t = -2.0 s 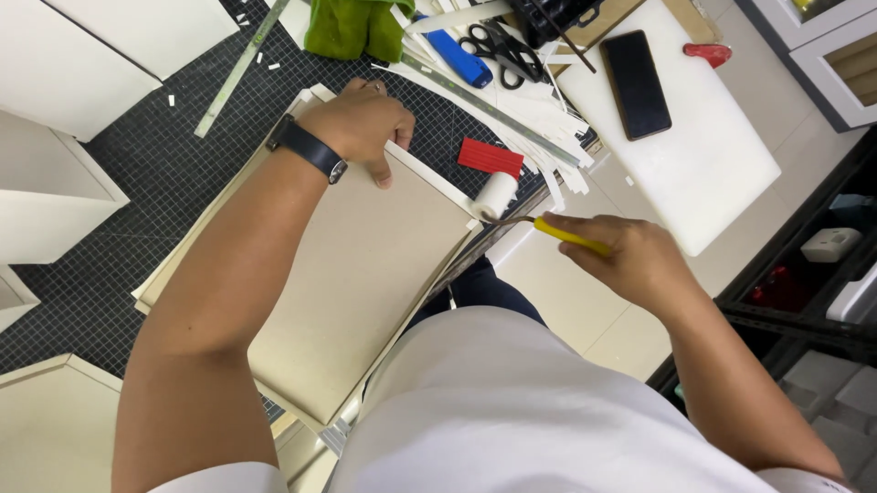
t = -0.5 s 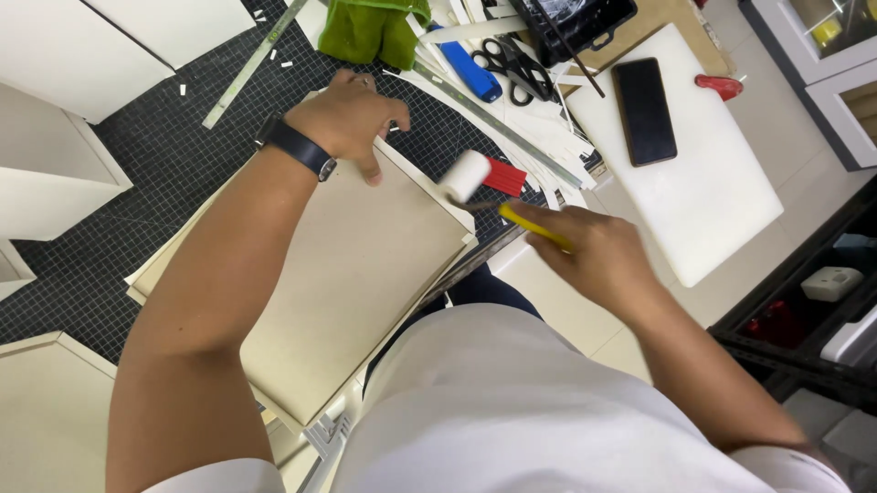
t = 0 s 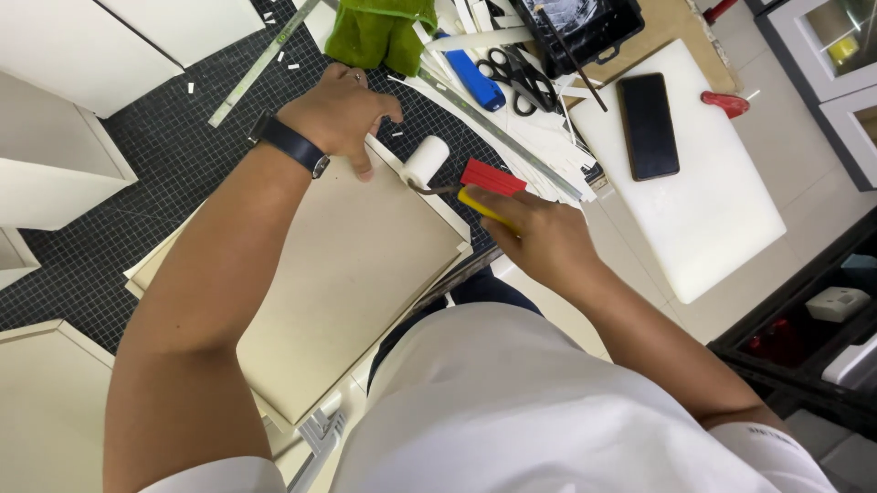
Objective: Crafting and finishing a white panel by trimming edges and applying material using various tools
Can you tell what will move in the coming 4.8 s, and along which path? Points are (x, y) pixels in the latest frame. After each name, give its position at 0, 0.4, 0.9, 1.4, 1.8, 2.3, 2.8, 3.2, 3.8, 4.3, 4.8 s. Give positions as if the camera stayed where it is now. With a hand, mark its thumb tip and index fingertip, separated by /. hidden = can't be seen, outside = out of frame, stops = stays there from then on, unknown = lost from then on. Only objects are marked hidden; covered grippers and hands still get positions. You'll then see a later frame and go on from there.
beige panel with white edges: (310, 253) (303, 257) (299, 249) (304, 258) (305, 269) (299, 263) (298, 259) (291, 240) (346, 222) (358, 232) (353, 225)
small roller with yellow handle: (463, 196) (604, 68) (598, 30) stops
red plastic squeegee: (493, 179) (493, 179) (493, 179) (445, 160) (342, 104) (426, 190) (488, 227) (454, 159) (431, 35) (357, 85) (359, 101)
left hand: (365, 188)/(397, 125) (359, 181)/(387, 138) (348, 193)/(348, 151) (354, 189)/(327, 163) (354, 190)/(324, 165) (354, 183)/(325, 162) (221, 241)/(194, 222) (199, 293)/(73, 291) (347, 158)/(272, 56) (358, 149)/(326, 94) (357, 148)/(327, 110)
right hand: (491, 222)/(471, 188) (606, 105)/(614, 67) (518, 151)/(515, 140) (445, 172)/(441, 150) (351, 109)/(346, 92) (436, 194)/(428, 183) (491, 209)/(484, 220) (457, 144)/(450, 150) (446, 46)/(438, 27) (386, 81)/(353, 66) (382, 107)/(360, 93)

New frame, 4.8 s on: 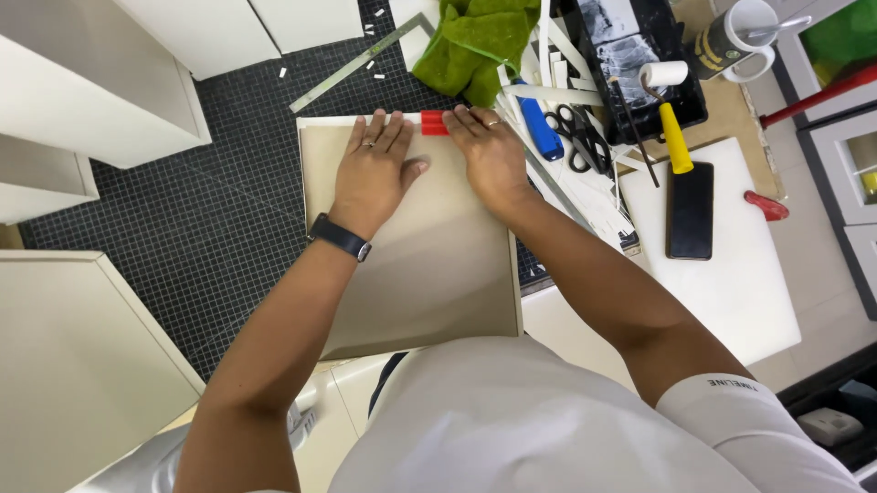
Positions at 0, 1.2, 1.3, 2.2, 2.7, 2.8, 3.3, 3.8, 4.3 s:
red plastic squeegee: (445, 123) (444, 114) (442, 123) (396, 132) (347, 141) (333, 116) (324, 125) (321, 134) (312, 113)
left hand: (429, 164)/(411, 123) (433, 174)/(407, 125) (429, 176)/(403, 129) (407, 204)/(368, 155) (415, 235)/(381, 186) stops
right hand: (462, 133)/(445, 116) (462, 123)/(444, 104) (459, 131)/(441, 116) (405, 147)/(388, 127) (369, 148)/(352, 131) (369, 119)/(332, 104) (361, 155)/(323, 117) (363, 122)/(320, 127) (349, 98)/(304, 119)

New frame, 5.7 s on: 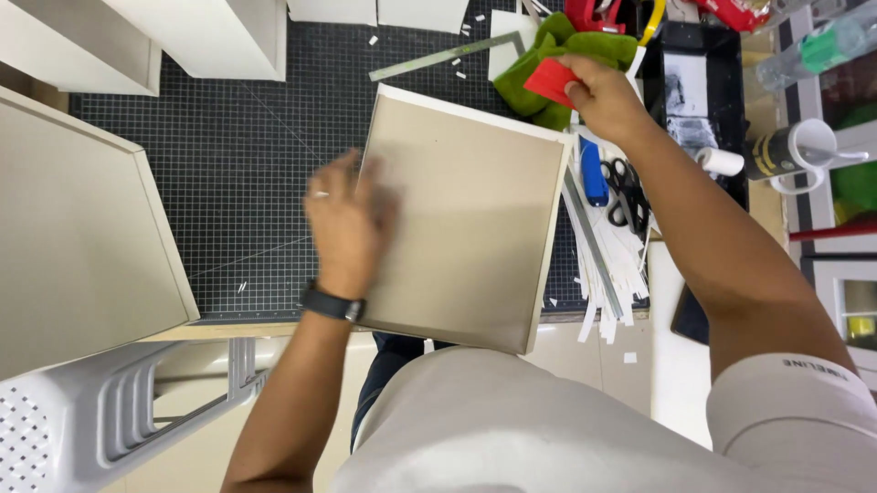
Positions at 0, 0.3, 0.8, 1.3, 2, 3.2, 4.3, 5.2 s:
beige panel with white edges: (458, 222) (451, 223) (401, 192) (405, 186) (404, 186) (407, 183) (400, 185) (400, 197)
red plastic squeegee: (555, 82) (551, 120) (578, 195) (566, 228) (560, 231) (560, 221) (529, 169) (505, 120)
left hand: (392, 191)/(377, 161) (364, 174)/(359, 181) (406, 92)/(414, 71) (452, 124)/(459, 102) (449, 127)/(459, 105) (461, 119)/(459, 105) stops
right hand: (572, 83)/(557, 57) (550, 130)/(545, 105) (570, 197)/(568, 158) (560, 231)/(556, 192) (561, 229)/(551, 194) (556, 224)/(550, 203) (528, 176)/(524, 152) (503, 127)/(493, 104)

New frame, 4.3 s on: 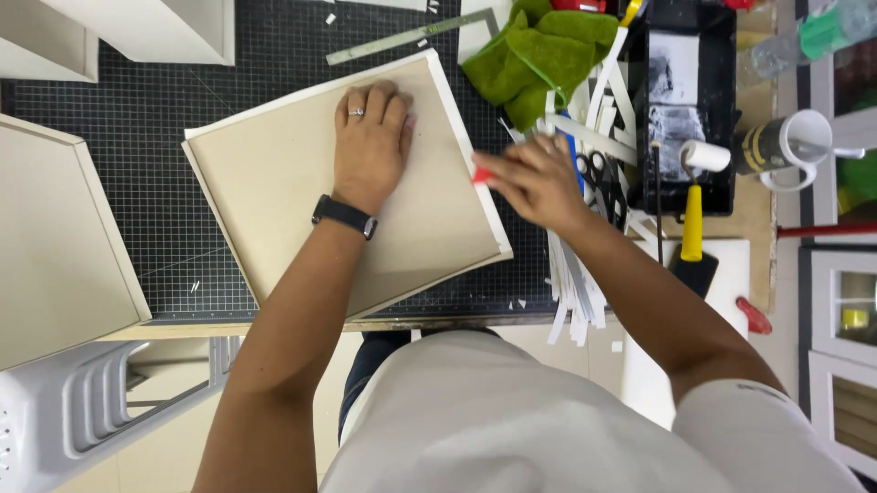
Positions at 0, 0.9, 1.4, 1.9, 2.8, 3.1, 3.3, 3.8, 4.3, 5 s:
beige panel with white edges: (348, 189) (347, 201) (346, 199) (346, 202) (320, 239) (287, 192) (295, 189) (381, 200) (397, 195) (394, 204)
red plastic squeegee: (486, 174) (460, 119) (442, 73) (501, 198) (352, 146) (413, 166) (442, 255) (431, 359) (584, 239) (504, 117)
left hand: (410, 118)/(407, 99) (409, 120)/(406, 101) (408, 123)/(405, 101) (409, 135)/(412, 124) (356, 326)/(341, 356) (259, 291)/(250, 268) (213, 214)/(189, 201) (361, 70)/(362, 77) (471, 147)/(475, 121) (479, 149)/(475, 120)
right hand: (487, 180)/(479, 156) (458, 127)/(446, 101) (439, 80)/(429, 45) (492, 213)/(479, 174) (312, 168)/(351, 133) (354, 163)/(380, 157) (391, 241)/(412, 221) (424, 320)/(420, 323) (584, 235)/(595, 226) (527, 127)/(510, 103)

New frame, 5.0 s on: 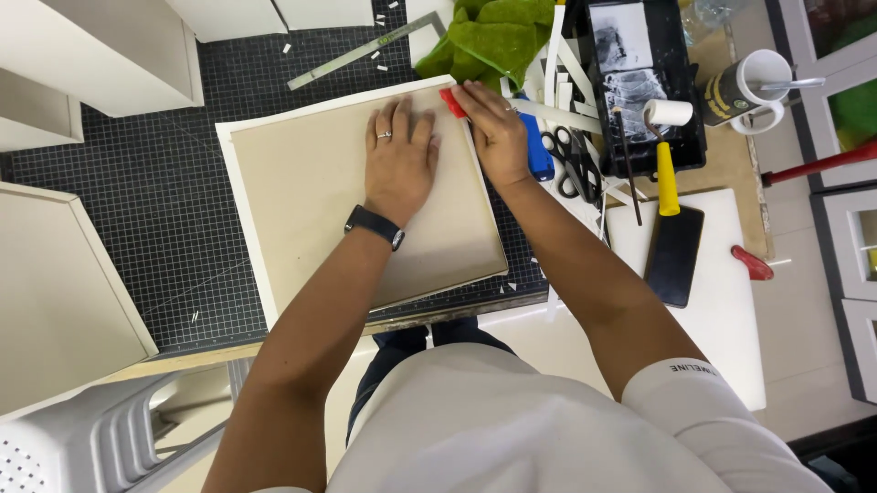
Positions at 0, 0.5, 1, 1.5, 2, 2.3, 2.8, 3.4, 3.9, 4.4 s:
small roller with yellow handle: (663, 148) (663, 148) (663, 148) (663, 148) (663, 148) (668, 143) (694, 132) (644, 29) (672, 40) (672, 70)
red plastic squeegee: (455, 103) (479, 161) (517, 250) (547, 249) (532, 233) stops
left hand: (437, 137)/(429, 111) (437, 135)/(431, 110) (440, 134)/(434, 112) (500, 186)/(479, 131) (514, 185)/(495, 134) (512, 195)/(498, 141) (516, 200)/(499, 143) (514, 203)/(508, 141) (516, 201)/(503, 143) (517, 200)/(502, 143)
right hand: (480, 109)/(457, 88) (500, 166)/(475, 149) (543, 256)/(519, 241) (557, 255)/(557, 222) (597, 196)/(608, 177) (646, 178)/(683, 144) (699, 146)/(703, 138) (645, 36)/(651, 24) (680, 49)/(678, 38) (681, 78)/(681, 60)

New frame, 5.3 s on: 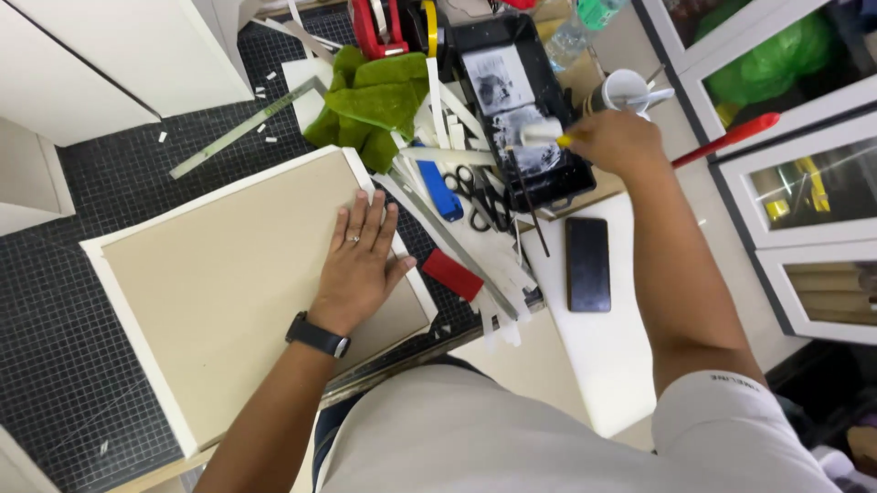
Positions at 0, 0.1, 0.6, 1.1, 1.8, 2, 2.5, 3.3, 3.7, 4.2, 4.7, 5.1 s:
beige panel with white edges: (260, 290) (260, 290) (260, 290) (255, 292) (250, 290) (253, 290) (253, 289) (251, 292) (252, 298) (250, 297) (248, 305) (248, 309)
small roller with yellow handle: (565, 140) (558, 145) (511, 211) (458, 320) (474, 339) (466, 326) (488, 351) (445, 301) (407, 250) (426, 270) (395, 225) (387, 216)
left hand: (414, 260)/(395, 204) (413, 261)/(395, 205) (407, 248)/(390, 188) (391, 217)/(387, 180) (399, 220)/(419, 217) (401, 222)/(419, 218) (397, 220)/(419, 215) (395, 212)/(414, 199) (317, 111)/(345, 106) (307, 98)/(350, 102) (301, 102)/(345, 106) (287, 102)/(340, 108)
right hand: (566, 141)/(569, 134) (563, 146)/(567, 143) (534, 238)/(527, 242) (476, 341)/(471, 320) (497, 360)/(488, 339) (486, 346)/(477, 326) (513, 374)/(503, 352) (465, 320)/(460, 300) (424, 264)/(418, 250) (449, 286)/(442, 272) (415, 242)/(414, 229) (404, 230)/(403, 220)

